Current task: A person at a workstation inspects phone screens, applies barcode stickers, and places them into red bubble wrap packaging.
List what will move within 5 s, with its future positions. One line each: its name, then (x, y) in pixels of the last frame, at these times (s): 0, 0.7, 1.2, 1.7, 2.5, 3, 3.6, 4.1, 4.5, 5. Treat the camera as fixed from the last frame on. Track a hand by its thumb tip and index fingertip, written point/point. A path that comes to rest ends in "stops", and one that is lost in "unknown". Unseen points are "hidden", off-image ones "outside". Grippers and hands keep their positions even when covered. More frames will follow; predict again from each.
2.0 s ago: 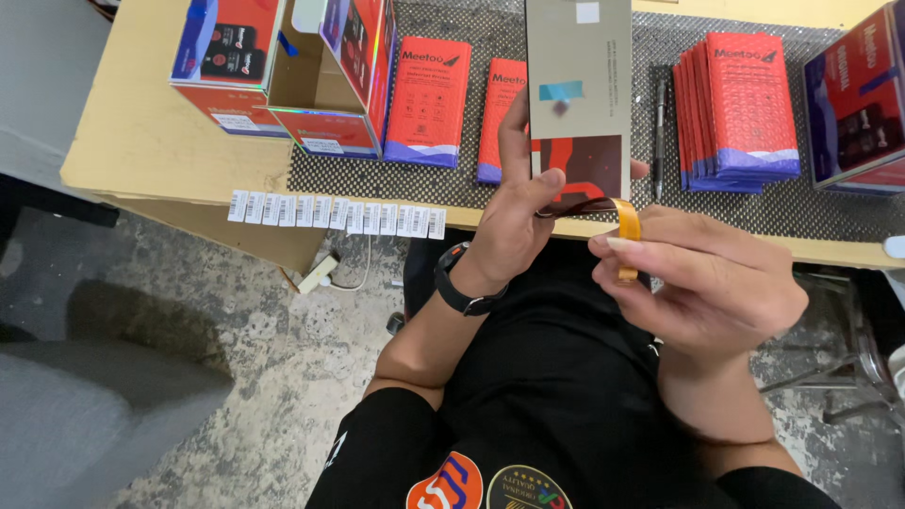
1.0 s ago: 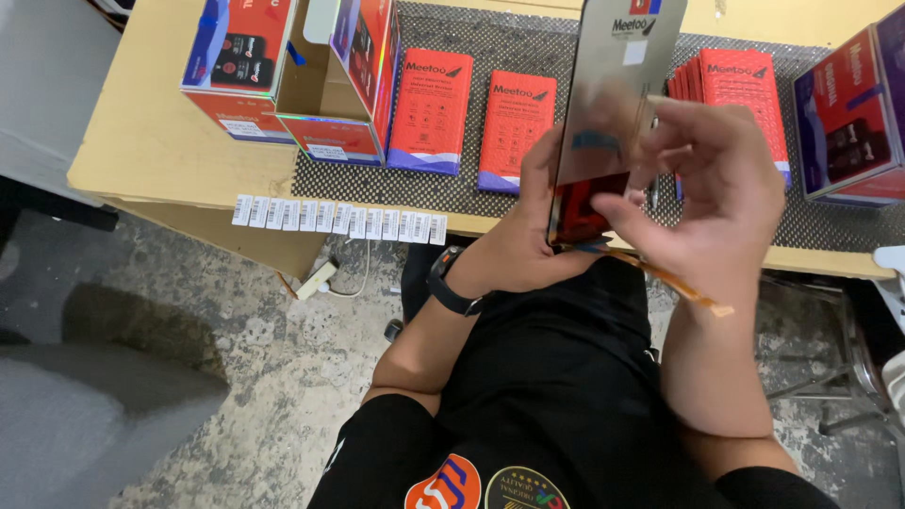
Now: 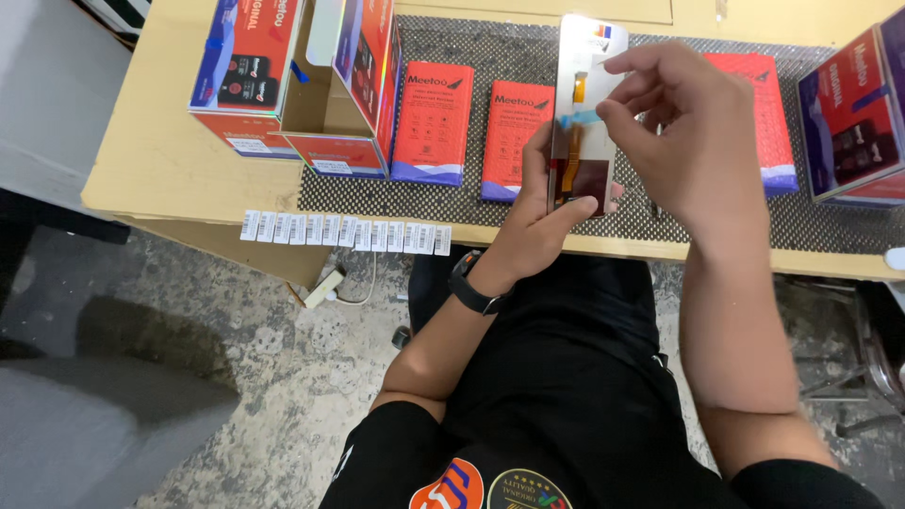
phone screen with orange flex cable: (585, 116) (602, 119) (542, 97) (560, 95) (592, 119) (671, 187) (703, 215) (652, 160) (610, 136) (628, 135)
left hand: (592, 196)/(561, 120) (594, 212)/(564, 128) (536, 167)/(512, 114) (548, 168)/(528, 97) (568, 206)/(580, 137) (622, 256)/(660, 185) (622, 273)/(655, 197) (599, 237)/(616, 162) (611, 227)/(605, 130) (633, 230)/(652, 208)
right hand: (613, 103)/(607, 78) (588, 133)/(661, 52) (570, 198)/(624, 105) (565, 202)/(630, 131) (612, 226)/(597, 204) (738, 170)/(729, 104) (764, 211)/(726, 105) (710, 131)/(733, 66) (615, 134)/(617, 94) (624, 129)/(610, 123)

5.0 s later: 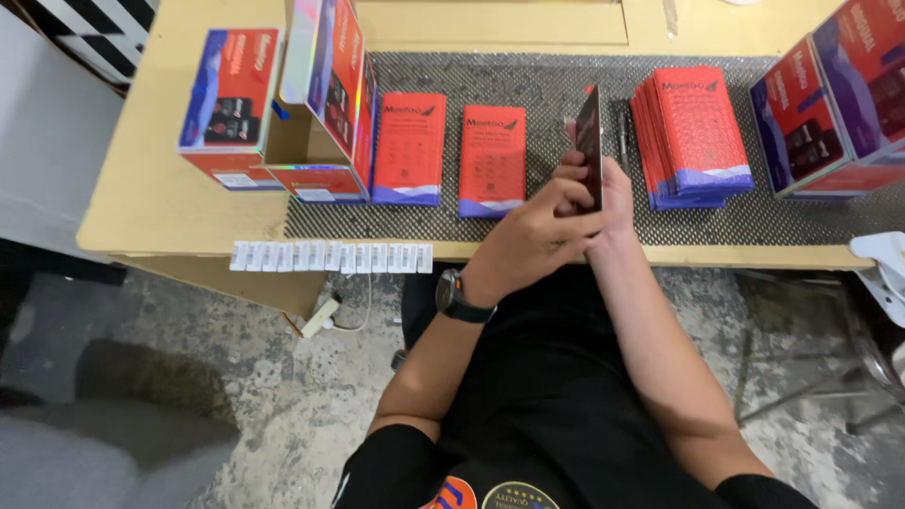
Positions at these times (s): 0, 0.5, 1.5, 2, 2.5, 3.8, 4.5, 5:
phone screen with orange flex cable: (591, 153) (575, 169) (546, 236) (555, 187) (553, 178) (526, 140) (531, 146) (565, 180)
clear printed protective film: hidden hidden hidden hidden hidden (520, 155) (556, 259) (571, 242)
left hand: (602, 240)/(617, 219) (584, 237)/(592, 228) (529, 193)/(533, 169) (535, 257)/(539, 214) (510, 229)/(519, 217) (512, 218)/(512, 209) (490, 225)/(486, 206) (494, 225)/(500, 197)
right hand: (590, 147)/(577, 143) (574, 163)/(565, 117) (542, 214)/(528, 156) (560, 180)/(552, 157) (622, 147)/(572, 140) (523, 194)/(529, 196) (639, 268)/(635, 264) (658, 236)/(653, 235)

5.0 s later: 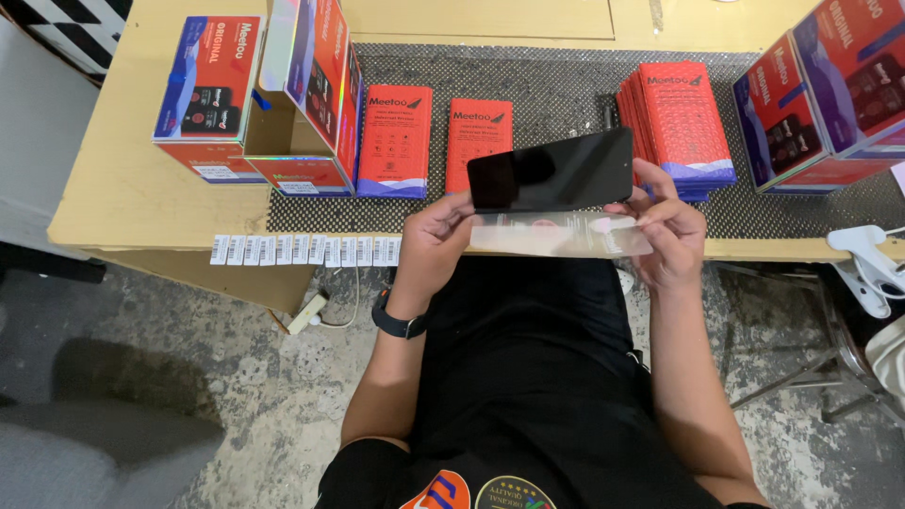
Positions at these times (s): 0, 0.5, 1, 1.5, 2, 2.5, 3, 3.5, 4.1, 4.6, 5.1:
phone screen with orange flex cable: (552, 173) (534, 170) (537, 175) (542, 180) (541, 179) (538, 180) (542, 189) (547, 196) (543, 216) (548, 222) (553, 232)
clear printed protective film: (557, 235) (531, 227) (533, 230) (536, 229) (541, 220) (539, 192) (542, 189) (547, 197) (543, 214) (548, 217) (553, 212)
left hand: (481, 217)/(487, 189) (458, 198)/(451, 160) (458, 200)/(455, 160) (462, 203)/(461, 164) (465, 201)/(465, 162) (467, 206)/(468, 170) (466, 211)/(468, 171) (468, 215)/(471, 166) (473, 237)/(489, 181) (484, 211)/(492, 188) (488, 207)/(494, 195)
right hand: (644, 229)/(639, 228) (605, 231)/(603, 226) (609, 229)/(607, 226) (614, 229)/(614, 226) (618, 221)/(618, 218) (621, 210)/(618, 209) (622, 207)/(631, 181) (619, 221)/(624, 211) (618, 217)/(619, 216) (626, 208)/(626, 210) (633, 202)/(636, 205)

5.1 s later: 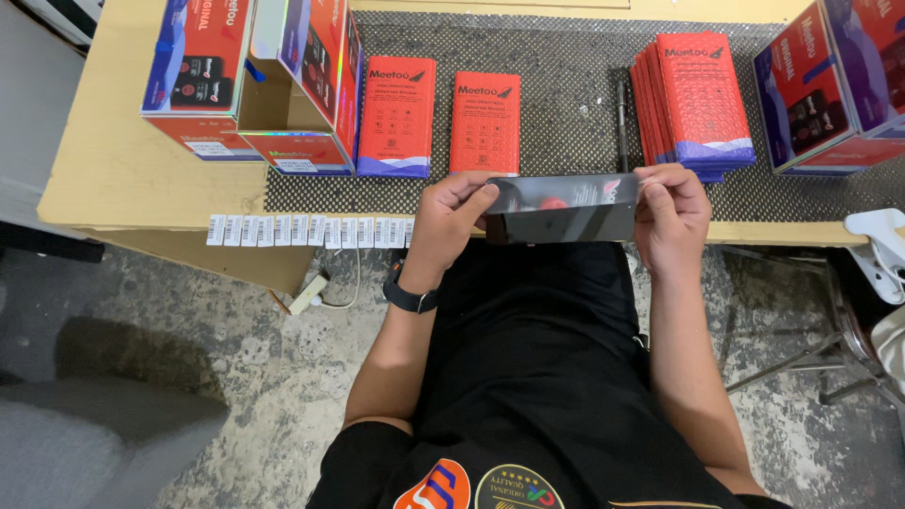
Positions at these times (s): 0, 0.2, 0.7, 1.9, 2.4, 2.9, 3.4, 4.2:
phone screen with orange flex cable: (560, 215) (561, 216) (562, 226) (522, 131) (519, 102) (521, 115) (527, 118) (529, 115)
clear printed protective film: (560, 194) (561, 192) (579, 202) (522, 131) (519, 102) (521, 115) (527, 118) (529, 115)
left hand: (493, 188)/(500, 175) (497, 187)/(505, 175) (500, 194)/(511, 183) (490, 193)/(482, 160) (505, 176)/(487, 145) (504, 185)/(490, 152) (506, 190)/(492, 157) (503, 186)/(473, 134)
right hand: (645, 183)/(648, 187) (647, 182)/(650, 185) (683, 168)/(683, 172) (610, 99)/(608, 52) (513, 185)/(516, 158) (509, 177)/(509, 162) (529, 161)/(519, 163) (527, 175)/(521, 153)

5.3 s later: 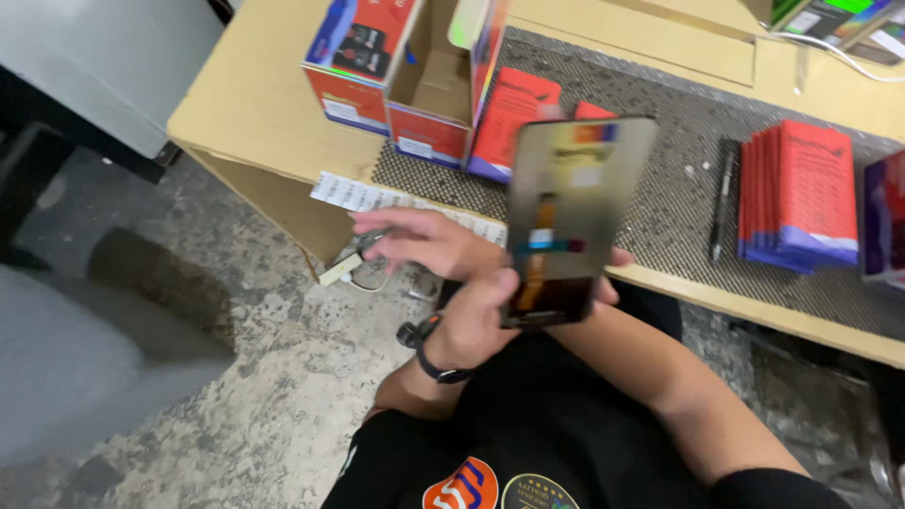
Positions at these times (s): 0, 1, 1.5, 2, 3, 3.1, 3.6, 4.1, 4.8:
phone screen with orange flex cable: (571, 221) (550, 248) (549, 191) (575, 198) (599, 211) (602, 215) (643, 197) (631, 193) (635, 196)
white barcode sticker: (324, 187) (310, 166) (616, 220) (595, 236) (604, 240) (607, 244) (643, 225) (631, 219) (635, 218)
black ballpoint pen: (723, 202) (723, 202) (723, 202) (723, 202) (723, 202) (723, 202) (723, 202) (677, 204) (744, 260)
left hand: (419, 282)/(374, 247) (489, 287)/(556, 274) (522, 224)/(564, 205) (545, 239)/(573, 218) (567, 248)/(593, 235) (572, 253)/(602, 242) (631, 227)/(652, 221) (622, 213)/(633, 203) (624, 217)/(632, 197)
right hand: (395, 251)/(366, 229) (405, 230)/(316, 180) (598, 218)/(629, 201) (574, 231)/(597, 217) (592, 237)/(689, 154) (591, 246)/(681, 153) (668, 238)/(679, 214) (677, 235)/(685, 202) (659, 235)/(676, 229)

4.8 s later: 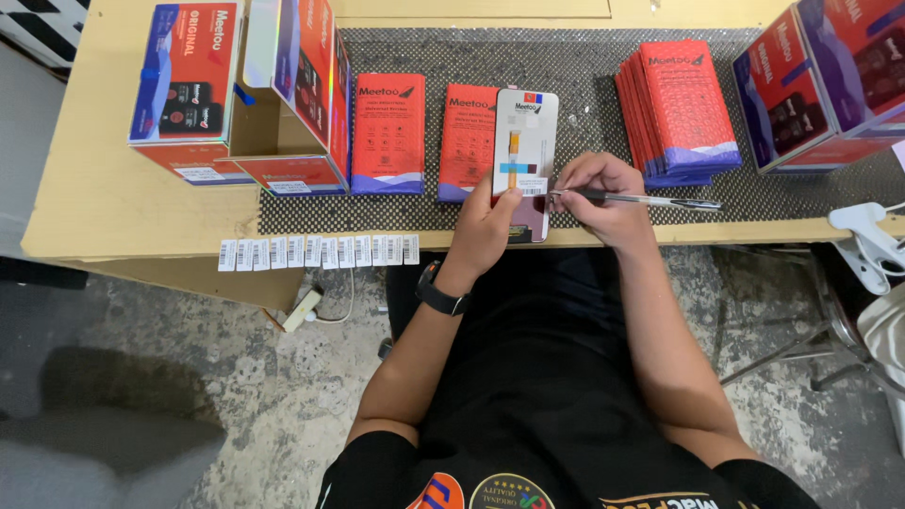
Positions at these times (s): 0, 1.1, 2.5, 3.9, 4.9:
phone screen with orange flex cable: (523, 165) (506, 161) (512, 163) (511, 163) (504, 158)
white barcode sticker: (532, 187) (516, 174) (523, 176) (522, 177) (512, 170)
black ballpoint pen: (633, 199) (641, 174) (611, 142) (613, 143) (598, 135)
red bubble wrap pouch: (470, 141) (513, 164) stops
left hand: (519, 189)/(523, 167) (513, 181)/(507, 150) (539, 223)/(544, 197) (539, 223)/(542, 196) (509, 194)/(490, 153)
right hand: (557, 197)/(571, 186) (561, 171)/(563, 163) (534, 177)/(543, 166) (537, 178)/(549, 170) (539, 196)/(537, 170)

